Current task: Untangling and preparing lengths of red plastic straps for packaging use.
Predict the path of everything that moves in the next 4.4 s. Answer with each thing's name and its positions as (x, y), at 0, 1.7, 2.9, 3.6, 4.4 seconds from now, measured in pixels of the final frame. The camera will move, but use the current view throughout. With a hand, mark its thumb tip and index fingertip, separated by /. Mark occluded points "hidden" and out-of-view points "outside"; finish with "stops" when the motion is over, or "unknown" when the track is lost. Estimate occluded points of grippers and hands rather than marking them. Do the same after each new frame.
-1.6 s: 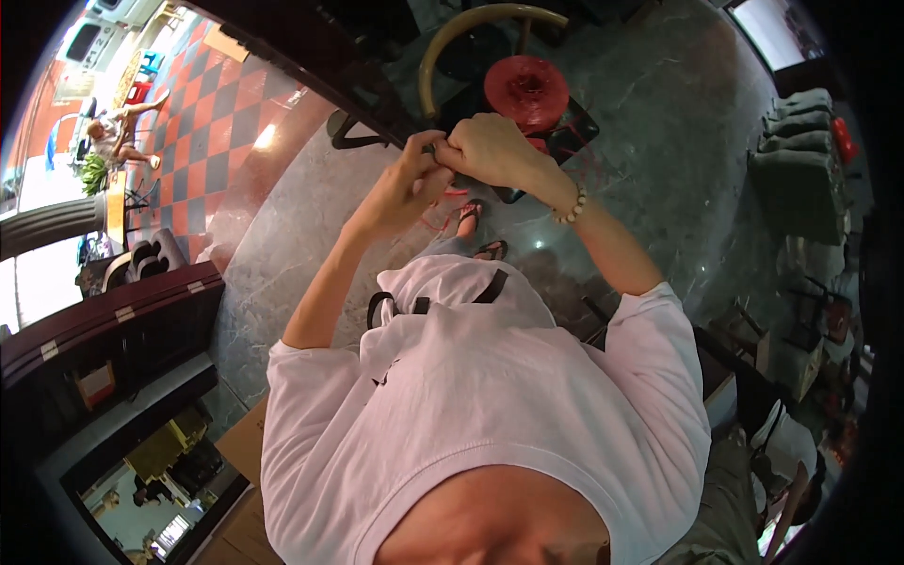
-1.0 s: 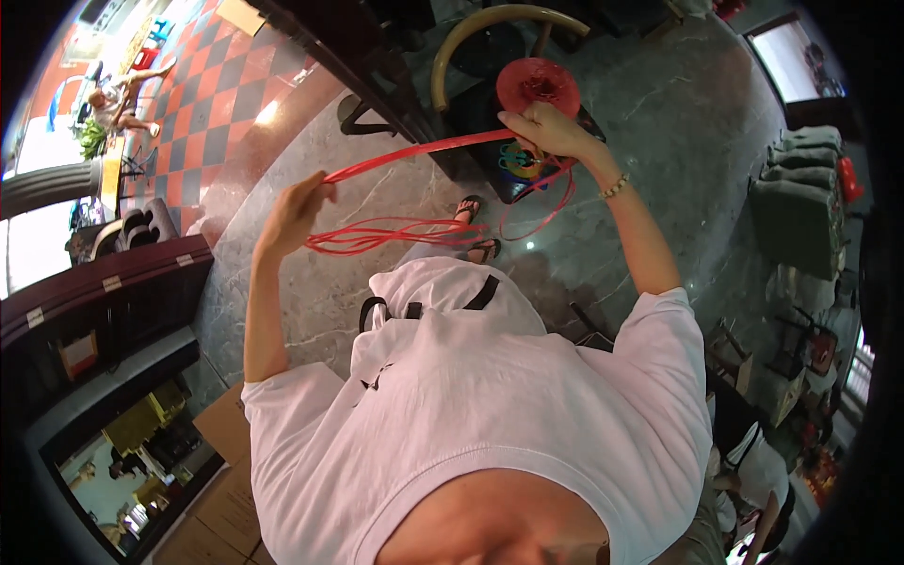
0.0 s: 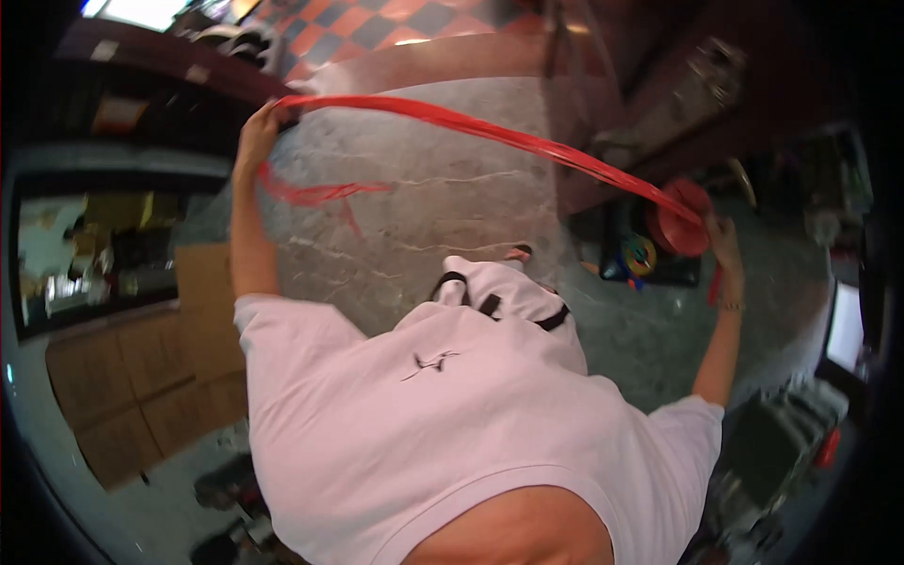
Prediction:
bundle of red plastic straps: (445, 117) (652, 274) (730, 215) (561, 201) (564, 196)
left hand: (276, 112)/(281, 118) (702, 245)/(700, 242) (717, 217)/(708, 236) (557, 201)/(561, 218) (544, 188)/(548, 197)
right hand: (705, 208)/(705, 231) (728, 230)/(725, 248) (820, 192)/(807, 197) (668, 115)/(685, 110) (684, 163)/(693, 110)

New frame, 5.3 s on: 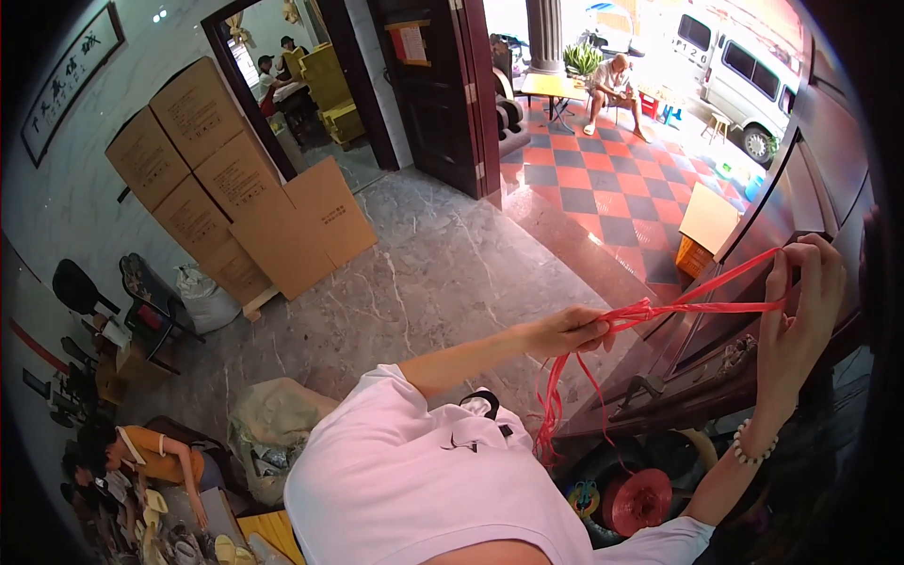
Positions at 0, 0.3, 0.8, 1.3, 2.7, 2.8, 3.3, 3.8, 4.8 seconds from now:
bundle of red plastic straps: (624, 316) (634, 319) (665, 347) (655, 458) (574, 395) (580, 405) (603, 420) (563, 414) (613, 496)
left hand: (610, 327)/(604, 351) (618, 330)/(612, 353) (629, 352)/(615, 373) (696, 408)/(673, 428) (550, 231)/(553, 245) (550, 227)/(542, 240) (569, 205)/(564, 214) (562, 267)/(553, 251) (613, 432)/(606, 431)
right hand: (788, 266)/(794, 259) (794, 268)/(800, 259) (842, 291)/(852, 289) unknown

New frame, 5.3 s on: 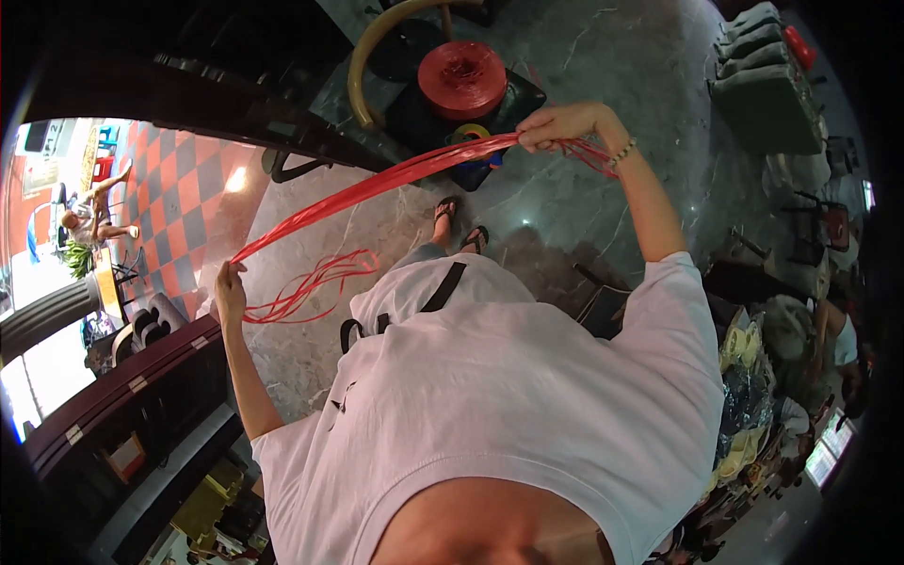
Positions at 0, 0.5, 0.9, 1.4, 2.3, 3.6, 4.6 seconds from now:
bundle of red plastic straps: (379, 182) (507, 158) (424, 200) (417, 170) (421, 161) (391, 176) (289, 185)
left hand: (233, 267)/(241, 269) (384, 213)/(373, 162) (404, 209)/(411, 180) (382, 201)/(387, 208) (315, 270)/(318, 272) (228, 249)/(231, 268) (160, 253)/(171, 266)
right hand: (520, 143)/(539, 151) (412, 200)/(421, 192) (445, 196)/(452, 192) (464, 163)/(479, 169) (574, 63)/(585, 72) (631, 137)/(633, 142) (522, 189)/(527, 186)

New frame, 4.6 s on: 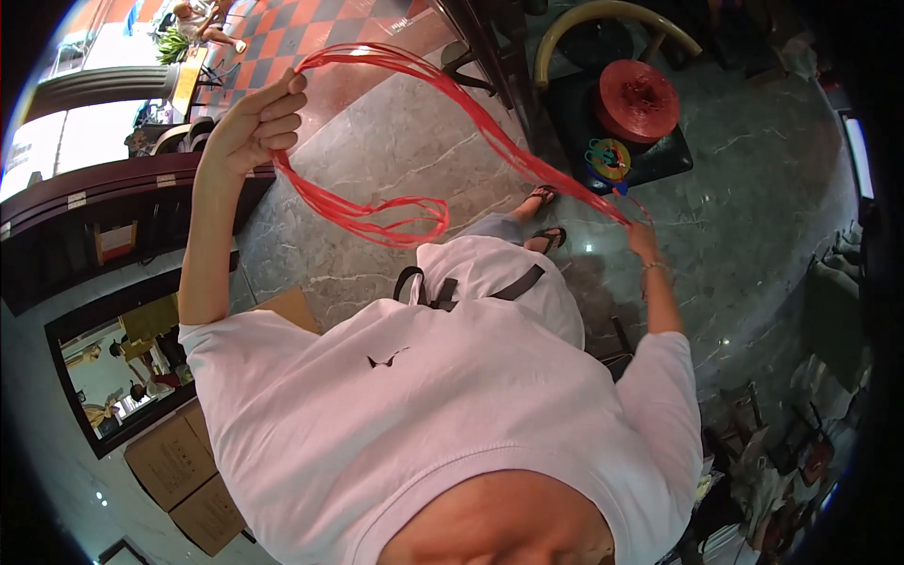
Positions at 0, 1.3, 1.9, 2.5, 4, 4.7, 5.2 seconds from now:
bundle of red plastic straps: (445, 88) (263, 54) (278, 184) (290, 167) (358, 180) (381, 192) (392, 176)
left hand: (287, 71)/(294, 90) (203, 93)/(205, 104) (231, 107)/(237, 115) (241, 117)/(246, 122) (310, 192)/(303, 203) (328, 213)/(323, 219) (394, 144)/(414, 166)
right hand: (627, 226)/(631, 226) (439, 201)/(439, 206) (565, 234)/(565, 235) (520, 268)/(527, 275) (460, 180)/(439, 206) (468, 158)/(456, 163) (376, 209)/(386, 219)

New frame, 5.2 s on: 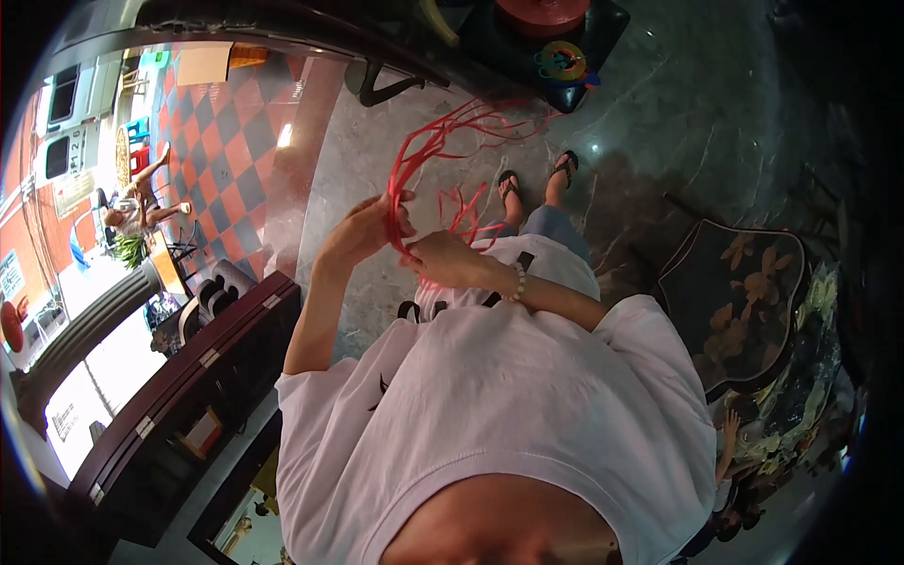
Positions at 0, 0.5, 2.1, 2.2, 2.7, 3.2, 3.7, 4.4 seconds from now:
bundle of red plastic straps: (395, 226) (409, 217) (400, 243) (399, 242) (396, 266) (398, 285) (410, 215) (430, 166)
left hand: (374, 197)/(408, 202) (358, 200)/(366, 198) (372, 199)/(378, 204) (371, 199)/(378, 204) (378, 235)/(384, 240) (384, 263)/(390, 267) (406, 232)/(409, 240) (378, 200)/(373, 212)
right hand: (404, 264)/(419, 265) (518, 232)/(526, 229) (730, 112)/(710, 110) (746, 111)/(724, 107) (553, 152)/(545, 162) (541, 147)/(535, 159) (532, 200)/(537, 171) (580, 140)/(581, 131)

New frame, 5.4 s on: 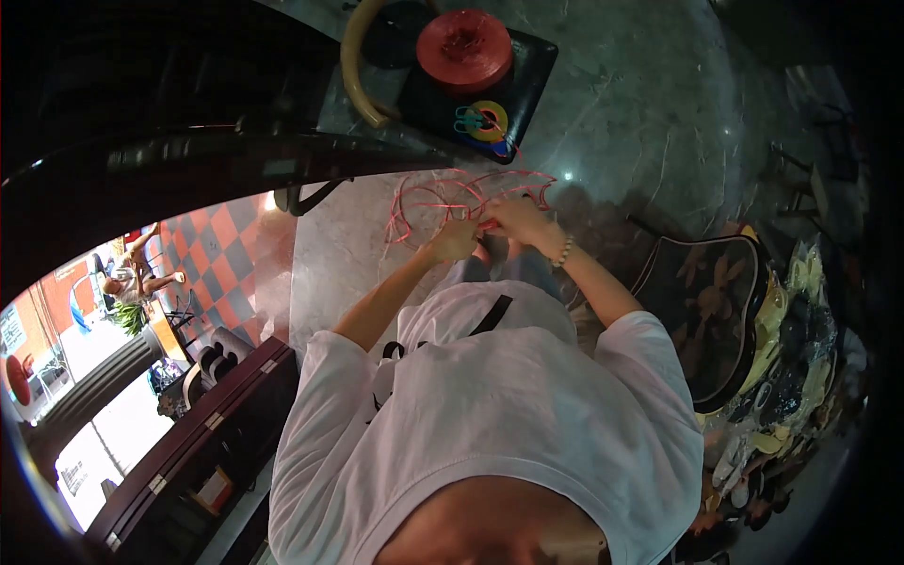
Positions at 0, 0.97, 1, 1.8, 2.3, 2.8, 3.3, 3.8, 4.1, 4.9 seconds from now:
bundle of red plastic straps: (473, 212) (424, 237) (419, 240) (383, 279) (374, 268) (416, 208) (360, 244) (446, 164) (465, 204) (481, 226)
left hand: (473, 239)/(476, 231) (429, 257)/(438, 254) (427, 256)/(437, 252) (336, 256)/(301, 211) (484, 119)/(489, 128) (414, 140)/(418, 164) (344, 44)/(374, 69) (30, 245)/(103, 243) unknown
right hand: (492, 227)/(495, 213) (465, 215)/(448, 206) (464, 210)/(448, 200) (412, 185)/(410, 178) unknown

